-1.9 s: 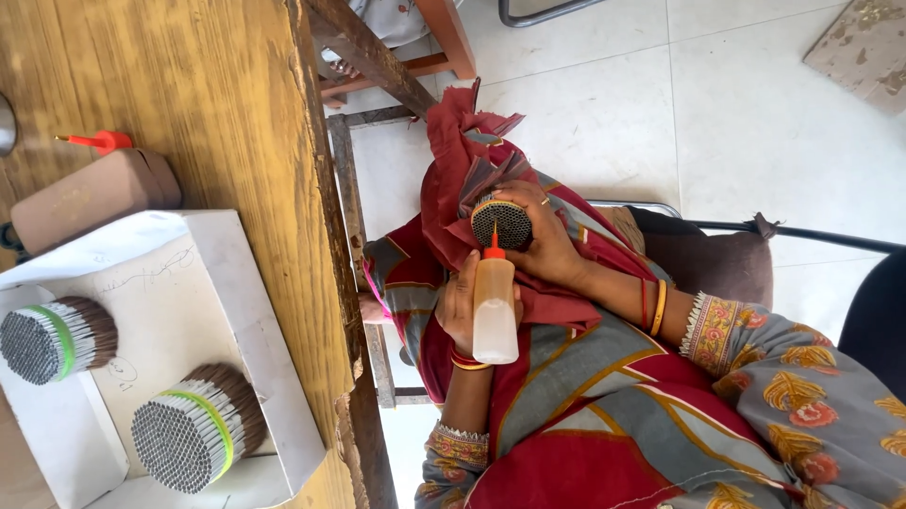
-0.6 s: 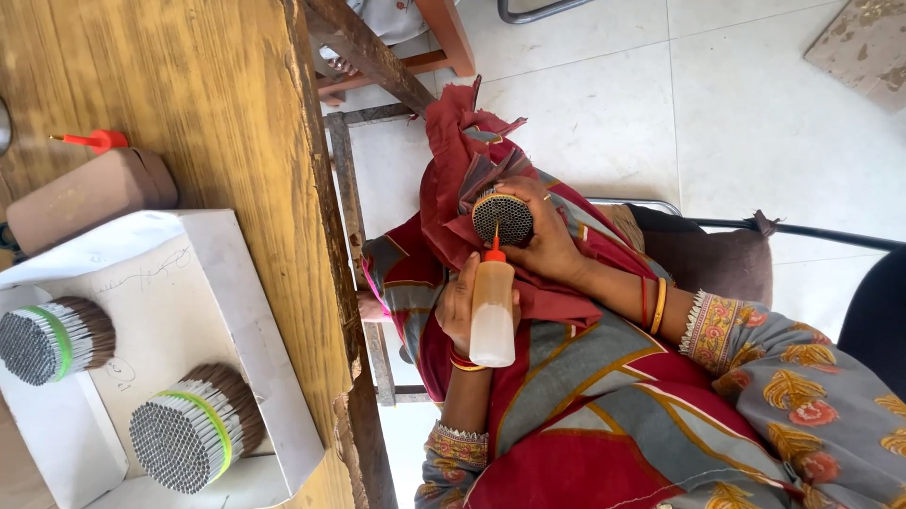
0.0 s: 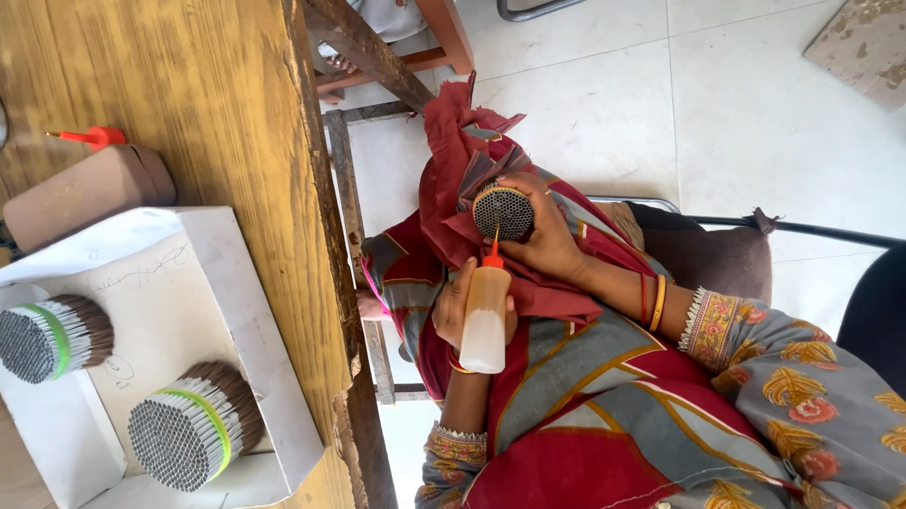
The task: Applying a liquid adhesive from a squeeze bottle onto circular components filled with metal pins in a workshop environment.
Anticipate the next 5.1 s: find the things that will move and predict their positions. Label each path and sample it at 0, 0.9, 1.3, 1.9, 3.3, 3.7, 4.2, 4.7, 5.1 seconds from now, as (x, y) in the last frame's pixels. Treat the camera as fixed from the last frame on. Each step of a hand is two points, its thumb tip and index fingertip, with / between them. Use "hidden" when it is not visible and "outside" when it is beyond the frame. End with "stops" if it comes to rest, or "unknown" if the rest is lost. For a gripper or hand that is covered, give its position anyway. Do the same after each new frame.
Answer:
translucent squeeze bottle with red nozzle: (486, 315) (490, 315) (492, 321) (438, 296) (430, 298) (473, 284) (447, 300) (484, 338) (494, 338)
round bundle of tubes with orange band: (503, 212) (505, 207) (505, 209) (505, 207) (548, 230) (517, 188) (527, 228) (515, 249) (515, 251)
dark red cloth rag: (454, 185) (454, 185) (454, 185) (454, 185) (454, 185) (487, 238) (473, 209) stops
left hand: (512, 290)/(471, 260) (511, 289)/(471, 264) (514, 295)/(475, 270) (458, 289)/(457, 270) (422, 292)/(452, 273) (466, 275)/(490, 256) (435, 299)/(463, 275) (504, 309)/(464, 284) (517, 308)/(470, 282)
right hand: (490, 242)/(503, 181) (488, 240)/(506, 174) (488, 241)/(506, 178) (483, 232)/(519, 168) (528, 266)/(542, 199) (504, 215)/(530, 162) (512, 254)/(528, 186) (506, 278)/(512, 220) (508, 279)/(508, 225)

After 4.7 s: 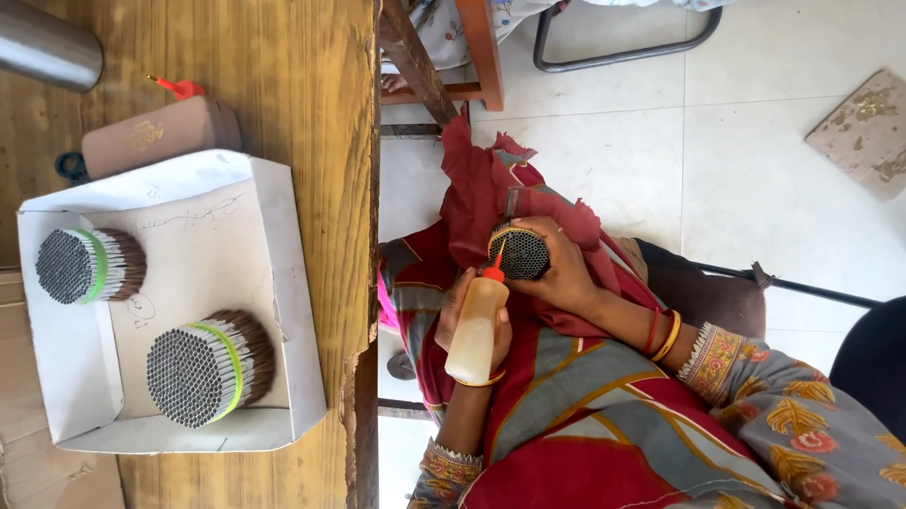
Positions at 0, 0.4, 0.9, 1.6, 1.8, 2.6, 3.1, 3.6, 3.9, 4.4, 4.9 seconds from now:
translucent squeeze bottle with red nozzle: (477, 327) (488, 327) (491, 330) (493, 328) (492, 328) (492, 329) (494, 330) (494, 329) (496, 330) (496, 328) (487, 335)
left hand: (501, 302)/(467, 273) (514, 302)/(473, 270) (518, 305)/(475, 272) (518, 303)/(477, 272) (518, 304)/(477, 272) (518, 304)/(479, 275) (520, 307)/(481, 276) (521, 307)/(487, 280) (523, 307)/(485, 276) (524, 305)/(483, 274) (516, 313)/(476, 278)

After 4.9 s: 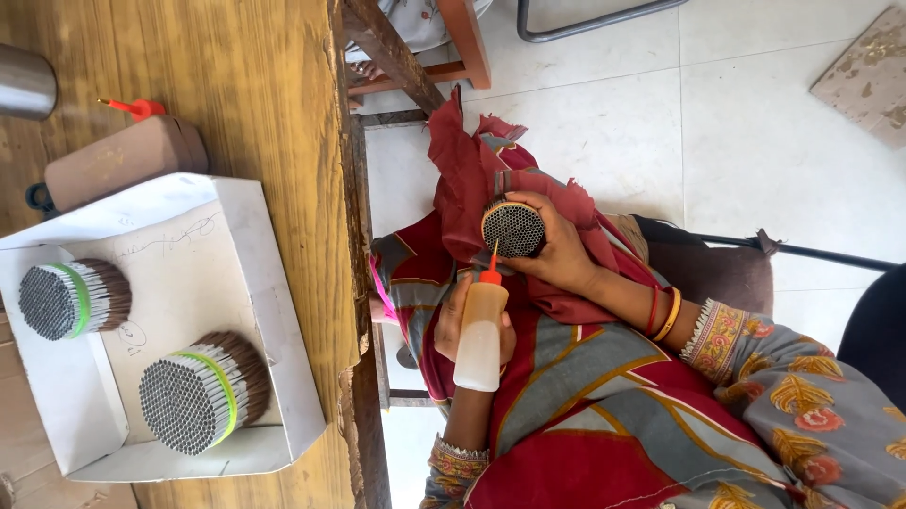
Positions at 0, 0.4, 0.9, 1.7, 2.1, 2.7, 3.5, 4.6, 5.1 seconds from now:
translucent squeeze bottle with red nozzle: (480, 332) (491, 324) (494, 326) (493, 322) (494, 324) (496, 325) (496, 323) (492, 329) (490, 329)
left hand: (507, 307)/(464, 274) (518, 299)/(473, 269) (520, 300)/(475, 271) (517, 296)/(484, 274) (518, 299)/(481, 274) stops

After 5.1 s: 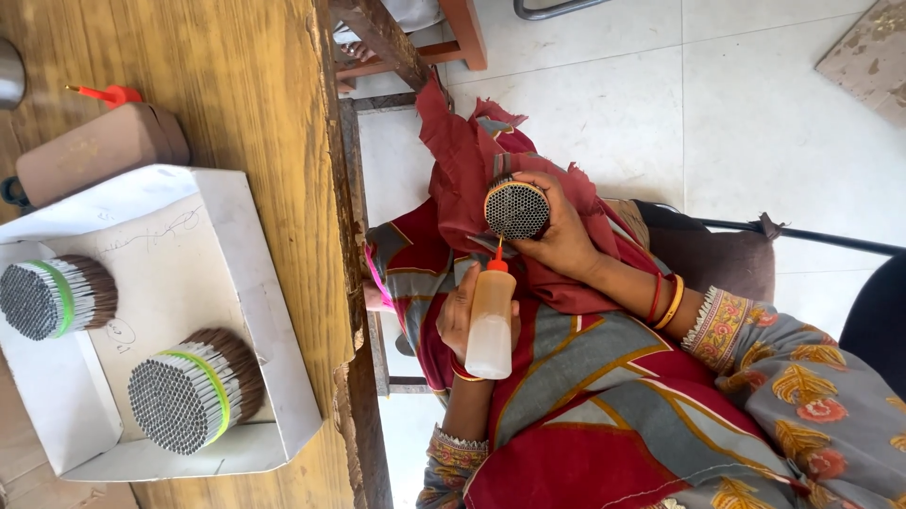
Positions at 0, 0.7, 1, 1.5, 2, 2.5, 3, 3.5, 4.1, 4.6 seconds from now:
round bundle of tubes with orange band: (517, 209) (514, 211) (506, 224) (508, 222) (510, 227) (510, 227) (511, 226) (511, 223) stops
left hand: (518, 295)/(475, 268) (522, 304)/(476, 268) (525, 294)/(480, 259) (519, 292)/(476, 260) (507, 281)/(462, 252) (513, 280)/(466, 252) stops
right hand: (503, 238)/(519, 178) (504, 241)/(514, 177) (503, 250)/(506, 192) (503, 249)/(506, 192) (507, 249)/(508, 197) (507, 250)/(507, 198) (507, 249)/(508, 195) (506, 247)/(509, 192) stops

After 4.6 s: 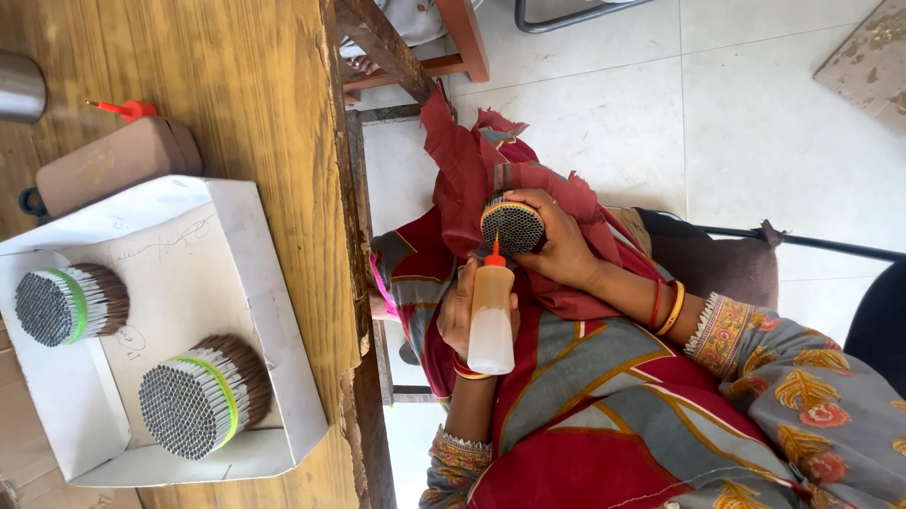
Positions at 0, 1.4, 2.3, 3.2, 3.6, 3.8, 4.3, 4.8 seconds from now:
translucent squeeze bottle with red nozzle: (491, 315) (490, 320) (490, 323) (487, 323) (489, 321) (489, 329) (459, 319) (448, 282)
round bundle of tubes with orange band: (512, 226) (512, 222) (514, 218) (514, 219) (517, 217) (518, 217) (518, 214) (524, 209)
left hand: (516, 289)/(470, 262) (515, 295)/(471, 265) (516, 295)/(473, 266) (513, 298)/(471, 271) (515, 296)/(473, 271) (516, 302)/(472, 273) (481, 339)/(460, 307) (453, 276)/(473, 275)
right hand: (507, 252)/(510, 196) (507, 249)/(512, 192) (506, 247)/(513, 188) (504, 246)/(515, 187) (506, 245)/(517, 187) (506, 247)/(517, 186) (504, 242)/(522, 183) (496, 238)/(533, 174)

